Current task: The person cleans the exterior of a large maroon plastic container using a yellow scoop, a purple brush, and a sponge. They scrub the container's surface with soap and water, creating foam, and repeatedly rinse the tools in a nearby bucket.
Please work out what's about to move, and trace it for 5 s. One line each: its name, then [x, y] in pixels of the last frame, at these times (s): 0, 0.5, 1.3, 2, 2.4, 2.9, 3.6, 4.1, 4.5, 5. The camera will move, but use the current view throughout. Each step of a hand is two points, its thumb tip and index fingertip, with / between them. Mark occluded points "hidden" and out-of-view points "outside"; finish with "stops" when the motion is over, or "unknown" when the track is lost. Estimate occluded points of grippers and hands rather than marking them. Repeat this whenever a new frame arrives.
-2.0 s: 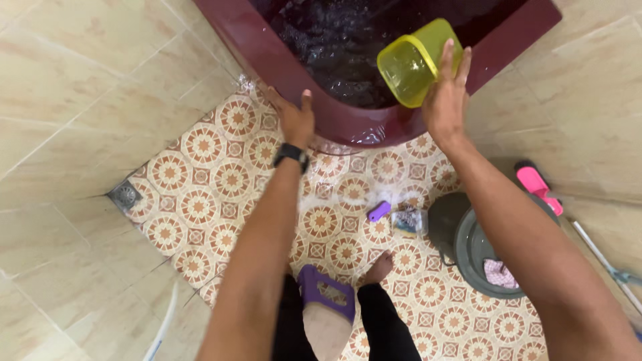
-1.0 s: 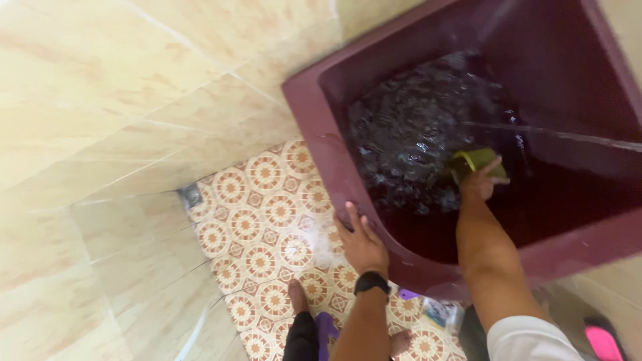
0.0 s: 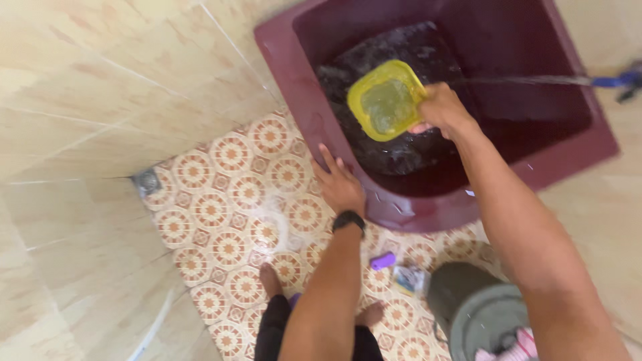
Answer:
yellow plastic scoop: [387, 100] [436, 172] [396, 269] [439, 260] [490, 222] [533, 184] [433, 191] [567, 170] [500, 214] [556, 190]
left hand: [341, 161]/[321, 145] [348, 188]/[343, 163] [302, 212]/[307, 205] [352, 191]/[334, 176] [417, 195]/[441, 179] [437, 198]/[463, 178] [351, 181]/[351, 154] [422, 200]/[429, 171] [417, 208]/[421, 169] [418, 214]/[423, 177]
right hand: [418, 109]/[405, 104] [475, 188]/[463, 190] [430, 275]/[429, 288] [469, 271]/[471, 280] [526, 226]/[529, 227] [552, 194]/[554, 190] [440, 202]/[458, 177] [581, 177]/[580, 171] [520, 230]/[518, 228] [534, 217]/[539, 208]

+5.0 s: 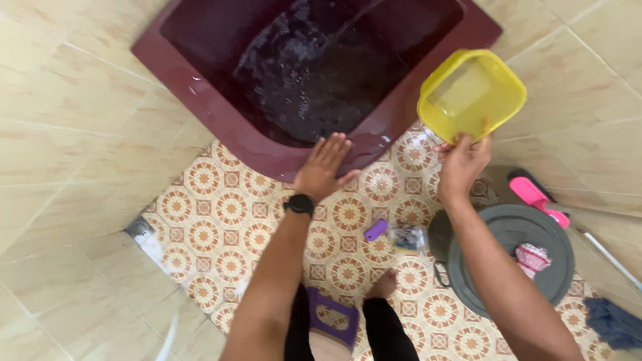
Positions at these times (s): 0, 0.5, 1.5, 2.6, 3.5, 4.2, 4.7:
yellow plastic scoop: [470, 96] [345, 92] [329, 61] [461, 115] [364, 235] [390, 212] [407, 193]
left hand: [358, 176]/[349, 139] [304, 156]/[295, 147] [283, 110]/[279, 127] [286, 146]/[282, 159] [302, 125]/[291, 130] [299, 125]/[292, 135] [296, 125]/[288, 138]
right hand: [461, 133]/[465, 121] [369, 113]/[374, 103] [339, 79]/[352, 43] [492, 134]/[481, 134] [373, 236]/[372, 218] [400, 215]/[407, 204] [405, 198]/[409, 180]

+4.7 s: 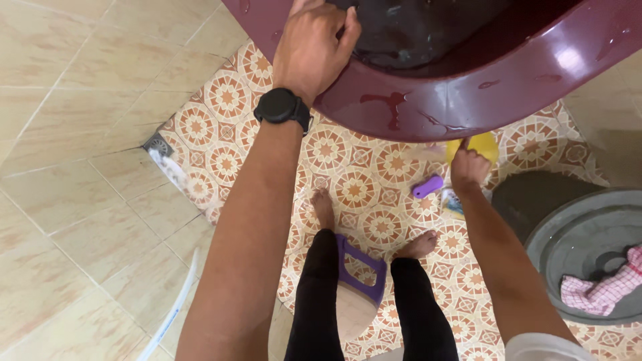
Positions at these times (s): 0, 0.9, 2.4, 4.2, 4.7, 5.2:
yellow plastic scoop: [473, 148] outside outside [405, 199] [475, 165] [631, 12]
left hand: [354, 12]/[337, 36] [329, 54]/[320, 76] [329, 39]/[322, 61] unknown
right hand: [469, 155]/[481, 132] outside outside [421, 212]/[403, 199] [483, 190]/[506, 179] outside

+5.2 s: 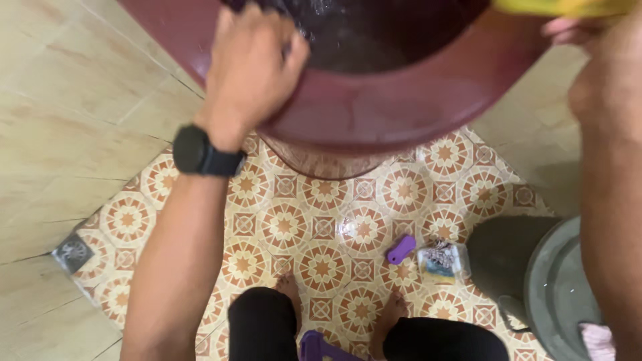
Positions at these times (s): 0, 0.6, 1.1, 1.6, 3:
yellow plastic scoop: [557, 6] [367, 48] outside [332, 58] [488, 237]
left hand: [295, 39]/[287, 47] [289, 16]/[280, 38] [304, 39]/[294, 52] [314, 35]/[304, 49] [324, 77]/[309, 90]
right hand: outside [390, 23]/[387, 17] [408, 18]/outside [346, 50]/[343, 53] [518, 257]/[507, 242]

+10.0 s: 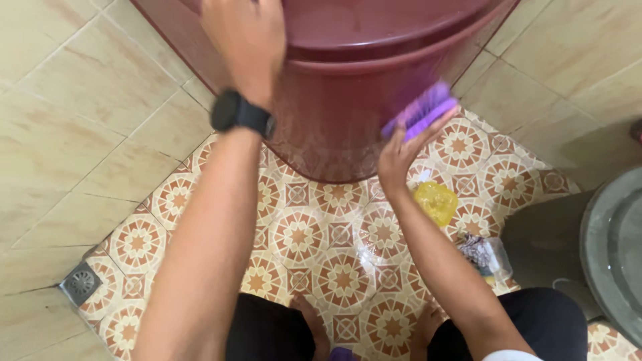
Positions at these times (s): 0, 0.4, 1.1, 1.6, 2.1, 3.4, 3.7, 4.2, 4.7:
purple scrub brush: [422, 113] [426, 103] [420, 97] [368, 113] [427, 95] [415, 123] [415, 105] [379, 117] [431, 183]
left hand: outside [278, 15]/[284, 4] [271, 21]/[276, 3] [271, 22]/[277, 6] [347, 52]/[340, 13] [342, 59]/[336, 17] [342, 59]/[336, 16] [340, 57]/[333, 17] [338, 63]/[330, 22]
right hand: [400, 119]/[453, 113] [403, 120]/[460, 104] [394, 119]/[449, 94] [361, 142]/[377, 124] [399, 115]/[451, 91] [393, 135]/[439, 109] [391, 125]/[440, 96] [369, 141]/[407, 107] [419, 196]/[448, 177]

